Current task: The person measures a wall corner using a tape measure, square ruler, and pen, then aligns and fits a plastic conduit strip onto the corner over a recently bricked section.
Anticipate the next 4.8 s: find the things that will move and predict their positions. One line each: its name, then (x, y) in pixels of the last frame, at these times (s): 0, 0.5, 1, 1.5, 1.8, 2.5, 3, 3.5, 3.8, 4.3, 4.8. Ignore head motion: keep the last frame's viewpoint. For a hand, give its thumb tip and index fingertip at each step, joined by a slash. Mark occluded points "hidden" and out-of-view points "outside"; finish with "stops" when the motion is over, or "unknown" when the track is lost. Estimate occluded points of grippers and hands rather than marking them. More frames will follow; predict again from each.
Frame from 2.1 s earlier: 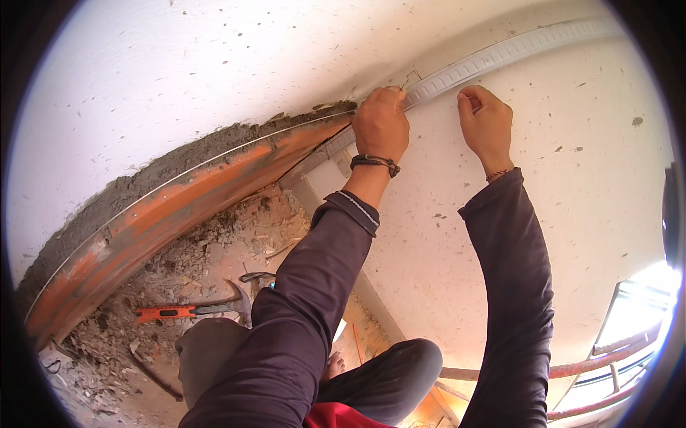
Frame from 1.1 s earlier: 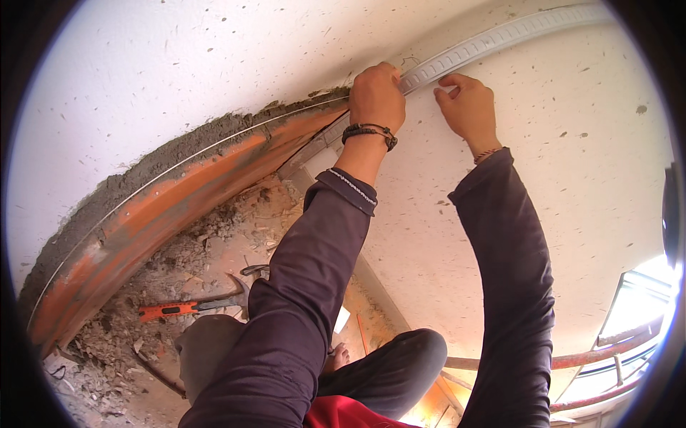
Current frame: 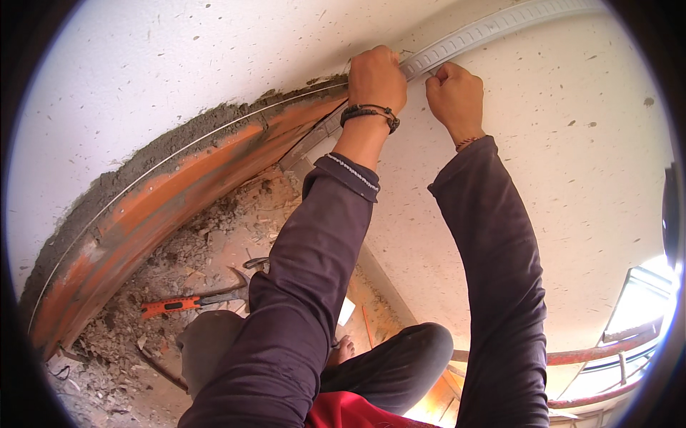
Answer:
white string line: (177, 153) (176, 142) (169, 143) (177, 139) (174, 141) (168, 147) (177, 138) (180, 138) (180, 140) (181, 141) (176, 145)
thin tie wire: (409, 53) (428, 80) (423, 78) (426, 82) (425, 84) (427, 88) (425, 89) (427, 96) (427, 97) (426, 99) (420, 96)
left hand: (393, 60)/(392, 67) (403, 47)/(400, 48) (395, 58)/(394, 41) (397, 51)/(404, 40) (396, 50)/(400, 39) (399, 85)/(386, 87) (367, 73)/(362, 79) (369, 80)/(367, 83) (368, 75)/(364, 82) stops
right hand: (437, 78)/(437, 79) (438, 92)/(444, 100) (441, 104)/(445, 104) (441, 108)/(438, 109) (443, 117)/(440, 115) (437, 123)/(450, 124) (430, 116)/(448, 123) (434, 124)/(452, 129) (429, 125)/(444, 127) (438, 131)/(445, 126) (425, 120)/(440, 124)

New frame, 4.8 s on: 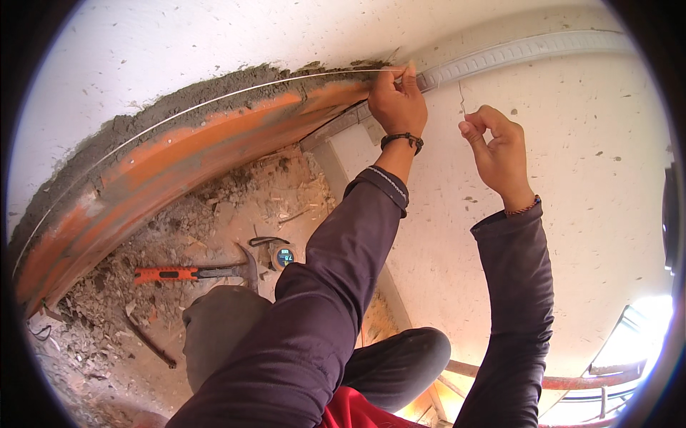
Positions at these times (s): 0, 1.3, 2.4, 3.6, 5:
white string line: (198, 106) (204, 105) (213, 96) (216, 95) (185, 138)
thin tie wire: (462, 97) (459, 42) hidden hidden (454, 69)
left hand: (413, 68)/(404, 75) (449, 62)/(453, 53) (452, 69)/(458, 53) (451, 66)/(457, 54) (530, 133)/(526, 114)
right hand: (463, 122)/(477, 129) (464, 28)/(492, 38) (483, 71)/(472, 54) (510, 80)/(502, 61) (467, 210)/(458, 195)

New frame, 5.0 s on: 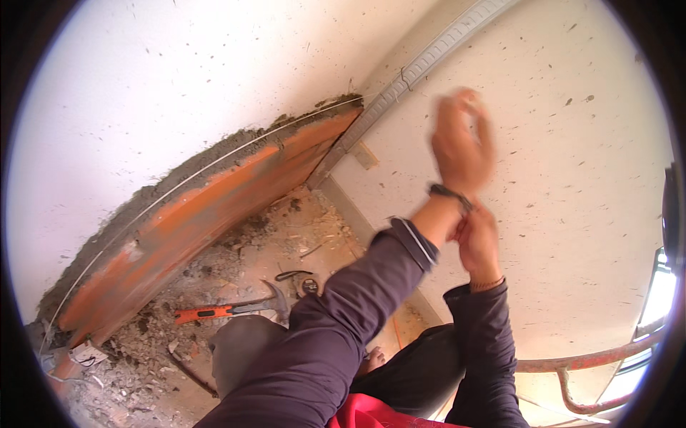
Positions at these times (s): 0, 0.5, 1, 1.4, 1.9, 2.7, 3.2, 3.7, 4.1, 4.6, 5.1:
white string line: (193, 177) (193, 177) (193, 177) (193, 177) (117, 233) (81, 275) (62, 296) (47, 323) (50, 309) stops
left hand: (483, 111)/(475, 95) (542, 383)/(543, 375) (510, 403)/(508, 393) (437, 363)/(431, 348) (412, 381)/(408, 368) (412, 375)/(402, 362) (399, 377)/(388, 365) (406, 358)/(407, 342) (375, 381)/(369, 363) (374, 385)/(365, 370) (380, 388)/(376, 378)
right hand: (461, 206)/(450, 194) (378, 296)/(370, 275) (383, 281)/(374, 263) (355, 183)/(355, 170) (300, 123)/(295, 121) (248, 149)/(247, 147) (93, 256)/(95, 255) (57, 330)/(55, 330) (257, 234)/(264, 235) (383, 258)/(372, 261) (425, 295)/(402, 281)

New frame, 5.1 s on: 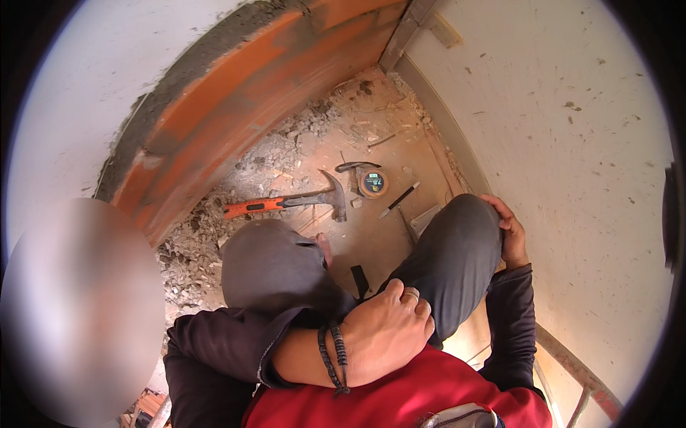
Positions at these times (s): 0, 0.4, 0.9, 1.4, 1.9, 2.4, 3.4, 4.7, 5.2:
round tape measure with strap: (372, 182) (372, 182) (372, 182) (371, 182) (414, 217) (467, 265) (441, 384) outside outside
black and white pen: (400, 199) (400, 199) (393, 207) (364, 179) hidden hidden hidden hidden hidden
left hand: (408, 331)/(409, 316) (429, 330)/(430, 314) (473, 381)/(458, 370) (485, 390)/(480, 379) (434, 350)/(424, 340) (409, 420)/(390, 400) outside outside outside
right hand: (501, 223)/(479, 196) (447, 173)/(445, 175) (409, 200)/(400, 197) (379, 198)/(375, 164) (413, 226)/(421, 207) (452, 257)/(454, 253) (426, 360)/(439, 349) outside outside

